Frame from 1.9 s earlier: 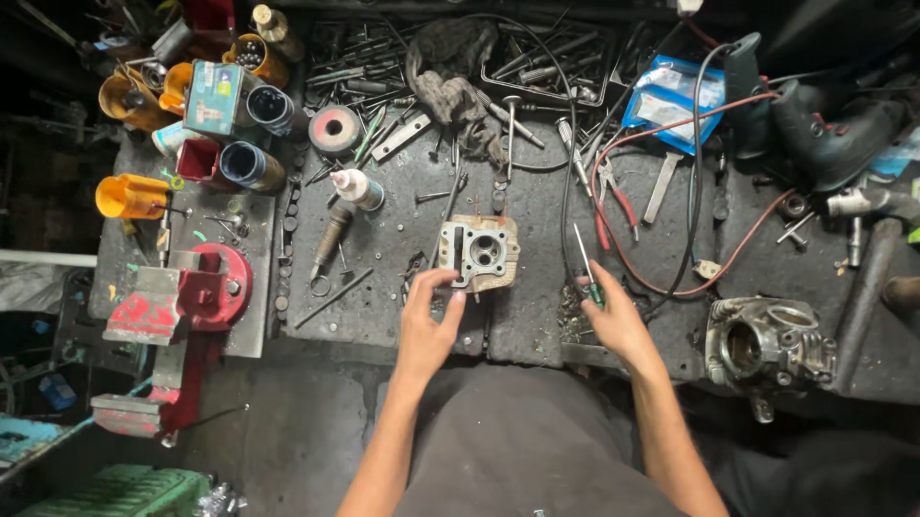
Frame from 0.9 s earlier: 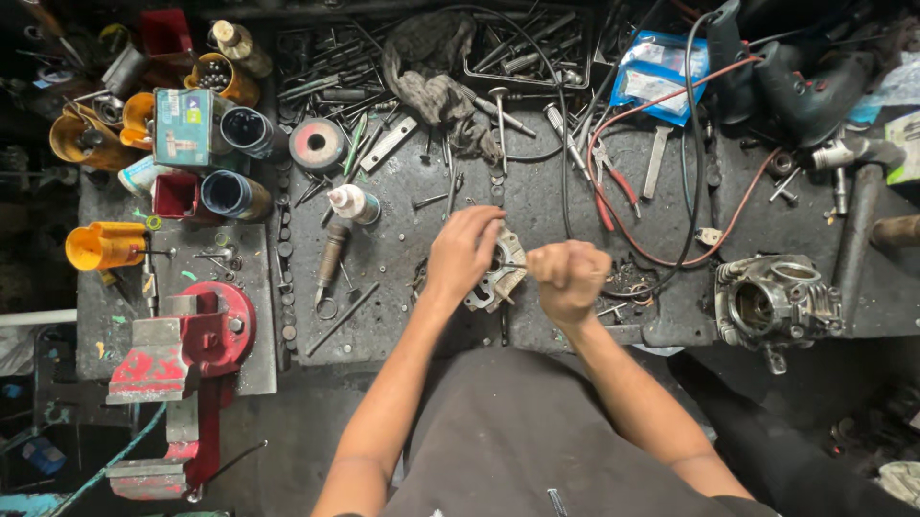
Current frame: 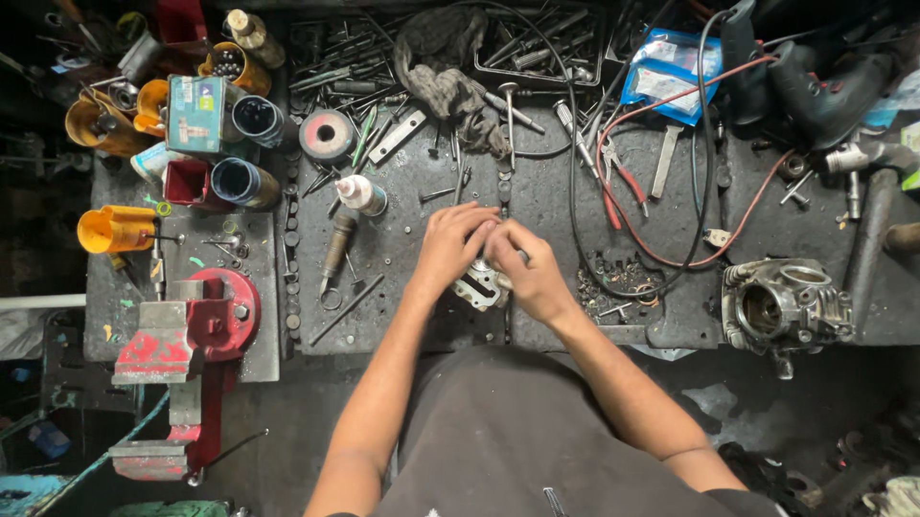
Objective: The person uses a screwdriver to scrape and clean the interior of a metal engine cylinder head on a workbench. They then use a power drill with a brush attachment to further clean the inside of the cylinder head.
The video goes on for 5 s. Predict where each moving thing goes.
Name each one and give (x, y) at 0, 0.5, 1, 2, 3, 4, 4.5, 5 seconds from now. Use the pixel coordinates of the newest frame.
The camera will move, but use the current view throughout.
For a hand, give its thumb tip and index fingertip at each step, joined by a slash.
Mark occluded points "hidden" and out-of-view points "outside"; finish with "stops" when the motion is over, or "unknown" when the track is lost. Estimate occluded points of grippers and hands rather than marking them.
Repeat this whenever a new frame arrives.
small beige metal cylinder head: (480, 276) (485, 261) (487, 257) (511, 264) (507, 273) (513, 269) (505, 265) (504, 259)
green-handled screwdriver: (515, 254) (500, 250) (504, 226) (544, 256) (537, 280) (553, 264) (550, 259) (540, 256)
left hand: (490, 226)/(495, 219) (469, 237)/(475, 210) (468, 229)/(477, 206) (484, 238)/(488, 218) (473, 241)/(468, 226) (474, 251)/(481, 242) (466, 253)/(474, 243) (467, 248)/(470, 241)
right hand: (507, 243)/(507, 262) (491, 243)/(500, 265) (501, 216)/(513, 229) (535, 254)/(539, 258) (545, 271)/(551, 287) (600, 246)/(595, 270) (609, 233)/(600, 270) (590, 237)/(591, 265)

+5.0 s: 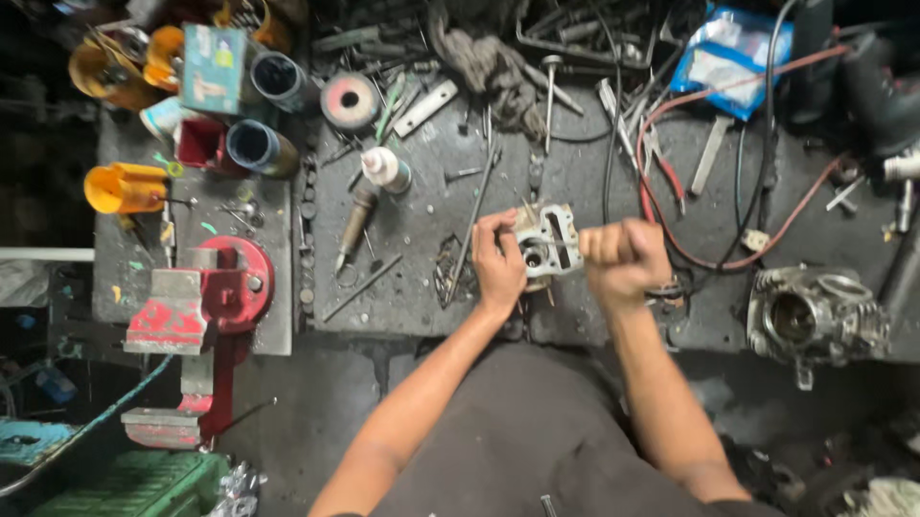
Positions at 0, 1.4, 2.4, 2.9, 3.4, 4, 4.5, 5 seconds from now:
small beige metal cylinder head: (542, 244) (535, 245) (552, 257) (551, 263) (546, 260) (554, 259) stops
green-handled screwdriver: (582, 244) (574, 263) (597, 277) (592, 289) (596, 281) (625, 249) (597, 254) (630, 237)
left hand: (502, 230)/(506, 222) (497, 234)/(502, 228) (546, 270)/(522, 225) (548, 289)/(520, 240) (540, 282)/(515, 237) (546, 286)/(513, 234) (546, 287)/(514, 234) (540, 275)/(512, 231)
right hand: (641, 230)/(636, 258) (635, 278)/(618, 296) (654, 286)/(626, 299) (622, 314)/(619, 320) (630, 303)/(619, 314) (673, 261)/(662, 285) (660, 262)/(651, 284) (664, 237)/(660, 263)

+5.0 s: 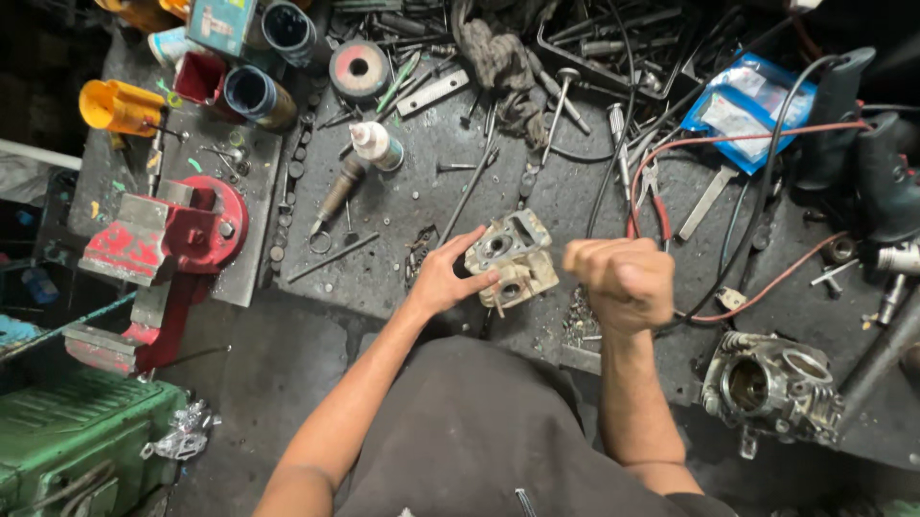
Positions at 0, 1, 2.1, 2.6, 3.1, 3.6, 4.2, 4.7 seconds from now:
small beige metal cylinder head: (512, 258) (513, 258) (521, 264) (523, 265) (521, 266) (520, 264) (518, 270) (516, 278)
green-handled screwdriver: (575, 257) (588, 234) (585, 238) (629, 237) (582, 241) (604, 249) (561, 261) (626, 311)
left hand: (495, 277)/(480, 228) (502, 283)/(482, 228) (508, 292)/(490, 233) (507, 289)/(489, 232) (507, 290)/(488, 234) (505, 288)/(487, 233) (504, 297)/(485, 238) (509, 305)/(479, 241)
right hand: (604, 264)/(601, 290) (657, 220)/(650, 251) (654, 227)/(645, 254) (672, 231)/(662, 257) (646, 238)/(639, 259) (647, 256)/(649, 272) (582, 278)/(594, 286) (689, 345)/(683, 360)

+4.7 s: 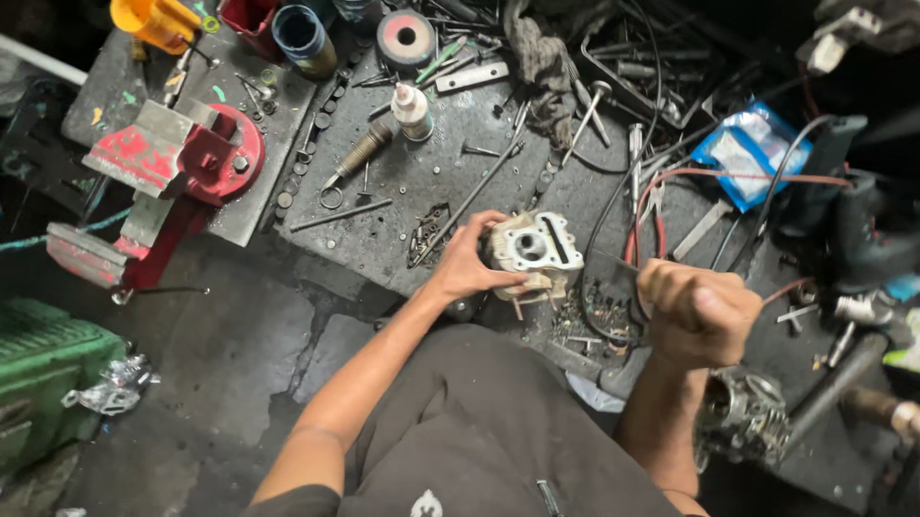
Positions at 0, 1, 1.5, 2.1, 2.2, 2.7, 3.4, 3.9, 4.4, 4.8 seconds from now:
small beige metal cylinder head: (530, 254) (524, 228) (502, 257) (500, 255) (503, 257) (504, 251) (503, 249) (495, 242) (511, 238) (520, 242)
green-handled screwdriver: (650, 277) (589, 255) (549, 277) (527, 249) (522, 259) (562, 282) (566, 242) (516, 215) (539, 265) (588, 269)
left hand: (520, 278)/(502, 215) (534, 211)/(513, 168) (499, 276)/(513, 209) (503, 276)/(506, 224) (502, 274)/(506, 222) (510, 270)/(502, 204) (512, 268)/(502, 204) (508, 270)/(501, 206) (510, 268)/(511, 204) (511, 280)/(520, 206)
right hand: (708, 306)/(692, 328) (625, 321)/(615, 316) (588, 320)/(570, 335) (546, 252)/(540, 280) (536, 282)/(536, 303) (635, 347)/(596, 345) (631, 272)/(596, 284) (534, 202)/(528, 234) (566, 289)/(560, 306) (654, 322)/(623, 316)

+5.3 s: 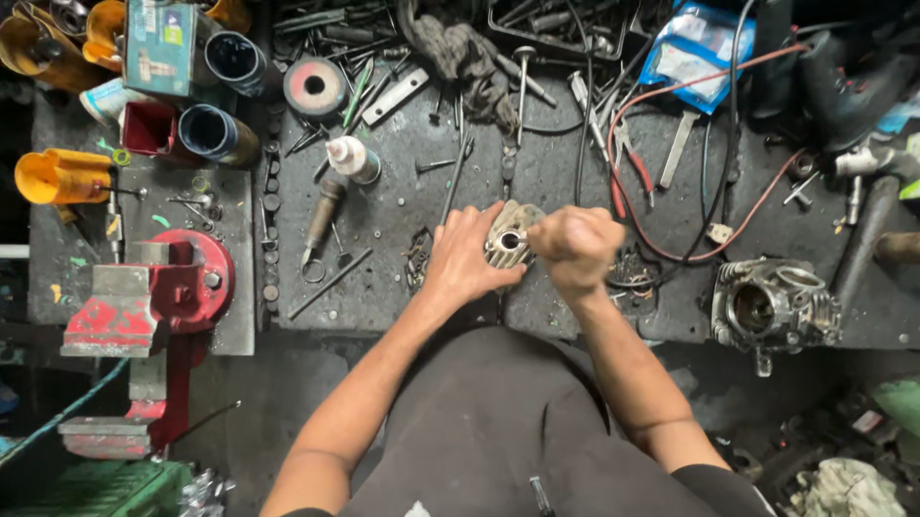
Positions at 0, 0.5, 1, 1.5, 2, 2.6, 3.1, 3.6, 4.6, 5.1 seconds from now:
small beige metal cylinder head: (513, 237) (513, 239) (506, 245) (507, 243) (509, 243) (509, 244) (515, 247) (530, 260) (498, 252) (499, 252)
green-handled screwdriver: (546, 233) (588, 234) (530, 221) (555, 222) (566, 227) (563, 230) (543, 237) (556, 272) (575, 273) (591, 284)
left hand: (521, 275)/(500, 202) (518, 279)/(499, 207) (512, 283)/(495, 208) (513, 286)/(496, 208) (514, 287)/(496, 208) (514, 286)/(496, 208) (538, 285)/(512, 206) (527, 303)/(538, 211) (506, 260)/(476, 216) (505, 270)/(479, 226)
right hand: (598, 232)/(579, 252) (660, 226)/(639, 255) (539, 201)/(558, 230) (601, 206)/(598, 244) (585, 226)/(591, 256) (599, 225)/(597, 252) (559, 236)/(565, 263) (568, 278)/(571, 298) (620, 300)/(612, 312) (635, 311)/(622, 318)

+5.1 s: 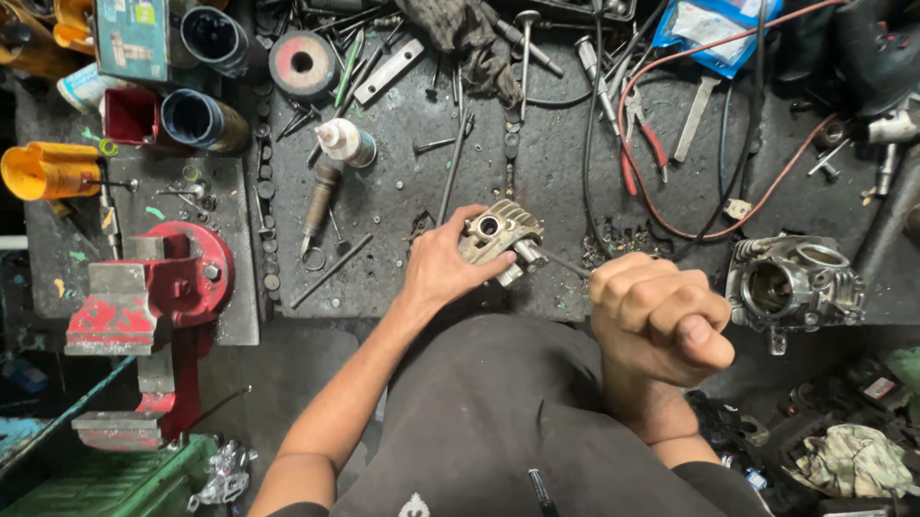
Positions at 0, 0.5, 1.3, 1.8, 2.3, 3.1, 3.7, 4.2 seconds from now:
green-handled screwdriver: (598, 279) (526, 237) (570, 244) (523, 242) (597, 231) (552, 236) (555, 248) (560, 247)
right hand: (644, 309)/(630, 314) (580, 263)/(571, 273) (629, 280)/(614, 286) (565, 261)/(572, 263) (669, 238)/(639, 258) (620, 246)/(605, 265) (631, 263)/(616, 277) (640, 243)/(620, 264)

